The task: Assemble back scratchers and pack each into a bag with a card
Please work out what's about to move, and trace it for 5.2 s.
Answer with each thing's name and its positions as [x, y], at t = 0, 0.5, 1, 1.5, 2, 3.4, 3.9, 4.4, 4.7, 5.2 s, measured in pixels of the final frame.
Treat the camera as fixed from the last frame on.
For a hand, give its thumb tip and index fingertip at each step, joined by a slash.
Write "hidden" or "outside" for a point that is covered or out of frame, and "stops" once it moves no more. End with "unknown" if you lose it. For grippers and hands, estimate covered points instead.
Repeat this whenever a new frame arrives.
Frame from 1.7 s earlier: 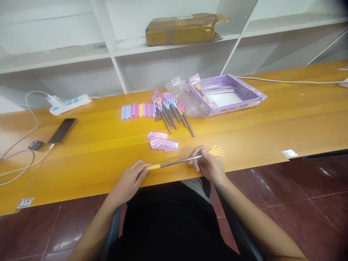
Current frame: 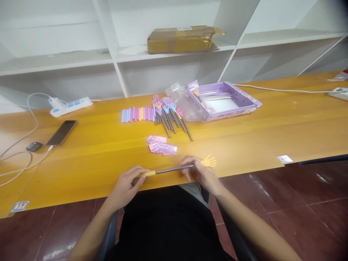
yellow handle sleeve: [147, 174] [140, 176] [137, 178] [142, 186] [146, 184] [145, 179] [146, 178] [145, 179] [146, 179] [104, 171]
telescopic scratcher rod with yellow claw: [186, 167] [176, 166] [174, 170] [172, 179] [171, 179] [172, 170] [172, 171] [172, 171] [172, 172] [179, 160]
left hand: [145, 176]/[152, 173] [145, 176]/[143, 175] [145, 178]/[140, 178] [150, 185]/[142, 189] [156, 184]/[145, 189] [150, 178]/[145, 180] [150, 178]/[145, 180] [151, 177]/[146, 180] [150, 179]/[147, 180] [102, 173]/[108, 172]
right hand: [197, 159]/[184, 166] [199, 151]/[198, 156] [193, 157]/[195, 166] [186, 165]/[190, 176] [183, 165]/[186, 177] unknown

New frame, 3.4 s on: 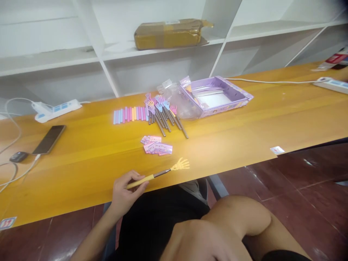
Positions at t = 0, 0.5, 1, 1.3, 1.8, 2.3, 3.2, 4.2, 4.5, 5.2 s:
yellow handle sleeve: [140, 182] [141, 182] [140, 182] [141, 183] [96, 178] [95, 180] [105, 173] [146, 172] [147, 173] [130, 172]
telescopic scratcher rod with yellow claw: [167, 170] [168, 172] [167, 171] [167, 173] [174, 160] [181, 163] [182, 155] [166, 165] [167, 169] [169, 162]
left hand: [145, 181]/[140, 184] [146, 181]/[140, 184] [146, 180]/[141, 183] [145, 182]/[142, 183] [94, 181]/[100, 179] [92, 181]/[95, 179] [105, 175]/[107, 173] [147, 175]/[147, 173] [145, 175]/[147, 175] [123, 176]/[124, 177]

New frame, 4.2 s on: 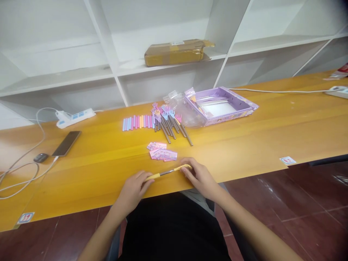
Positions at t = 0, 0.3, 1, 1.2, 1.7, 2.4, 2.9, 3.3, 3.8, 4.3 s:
yellow handle sleeve: [152, 177] [153, 178] [138, 176] [105, 176] [115, 175] [137, 174] [152, 175] [152, 175] [141, 176] [108, 177]
telescopic scratcher rod with yellow claw: [172, 171] [173, 174] [174, 168] [181, 160] [185, 163] [183, 158] [171, 169] [172, 170] [182, 168] [190, 163]
left hand: [153, 180]/[153, 178] [152, 179]/[153, 180] [131, 179]/[131, 180] [105, 178]/[106, 180] [115, 177]/[113, 178] [132, 180]/[133, 174] [148, 176]/[150, 176] [149, 177]/[151, 176] [132, 180]/[134, 178] [104, 179]/[105, 178]
right hand: [183, 167]/[180, 166] [180, 171]/[178, 172] [207, 162]/[202, 162] [251, 150]/[246, 149] [253, 152]/[254, 149] [229, 144]/[224, 141] [183, 165]/[177, 160] [180, 168]/[177, 167] [210, 161]/[206, 163] [266, 152]/[270, 150]

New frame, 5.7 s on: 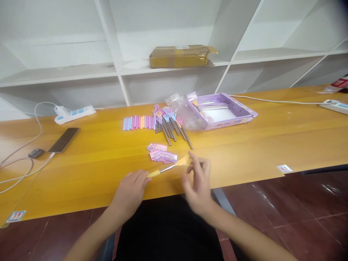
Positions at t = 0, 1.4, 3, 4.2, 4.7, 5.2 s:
yellow handle sleeve: [153, 174] [150, 178] hidden hidden hidden [164, 175]
telescopic scratcher rod with yellow claw: [173, 166] [169, 172] [182, 164] [165, 169] [161, 172] [141, 173]
clear plastic bag: hidden [185, 108] [118, 162] [114, 161] [121, 164] [116, 170]
left hand: [145, 176]/[145, 176] [149, 178]/[149, 181] [133, 170]/[134, 175] [127, 167]/[129, 170] [144, 173]/[140, 170] [147, 175]/[146, 175]
right hand: [190, 168]/[195, 148] [190, 118]/[194, 115] [187, 167]/[181, 175] [176, 170]/[173, 168] [171, 176]/[168, 171] [170, 180]/[170, 178]

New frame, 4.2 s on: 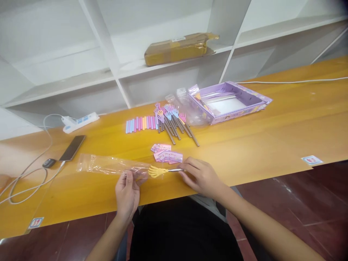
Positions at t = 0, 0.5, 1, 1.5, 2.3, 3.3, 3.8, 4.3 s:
yellow handle sleeve: hidden hidden [170, 177] [165, 177] [152, 173] [158, 179] [158, 181] [162, 185]
telescopic scratcher rod with yellow claw: [170, 170] [166, 174] [145, 176] [136, 173] [129, 163] [144, 158] [142, 160] [140, 167]
clear plastic bag: [117, 166] [125, 168] [120, 175] [121, 171] [138, 168] [145, 161] [142, 161] [137, 164]
left hand: [131, 171]/[133, 173] [148, 176]/[145, 172] [151, 178]/[152, 178] [144, 173]/[146, 172] [153, 174]/[157, 175] [171, 193]/[165, 182] [169, 193]/[165, 185] [169, 193]/[167, 192]
right hand: [182, 171]/[178, 168] [177, 177]/[173, 172] [176, 182]/[176, 179] [177, 181]/[173, 180] [177, 188]/[169, 166] [170, 188]/[171, 190] [170, 186]/[173, 183] [170, 186]/[176, 194]

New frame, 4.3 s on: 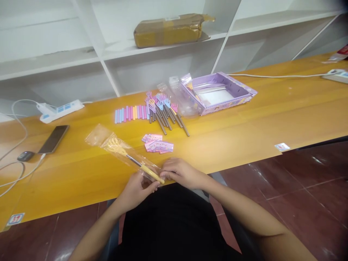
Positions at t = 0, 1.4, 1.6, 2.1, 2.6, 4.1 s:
yellow handle sleeve: [153, 174] [159, 213] [159, 213] [158, 212] [158, 211] [157, 209]
telescopic scratcher rod with yellow claw: [129, 157] [151, 192] [150, 192] [150, 188] [155, 186] [156, 184]
clear plastic bag: [127, 154] [151, 193] [151, 192] [151, 190] [156, 188] [157, 187]
pink printed card: [166, 147] [164, 146] [166, 149] [172, 148] [174, 145] [154, 147]
left hand: [159, 181]/[157, 180] [135, 158]/[142, 171] [133, 151]/[140, 167] [135, 153]/[124, 160] [147, 160]/[148, 150] [131, 161]/[147, 142]
right hand: [160, 174]/[165, 182] [170, 155]/[165, 149] [171, 154]/[168, 151] [173, 148]/[173, 146] [177, 146]/[177, 146] [162, 143]/[155, 141]

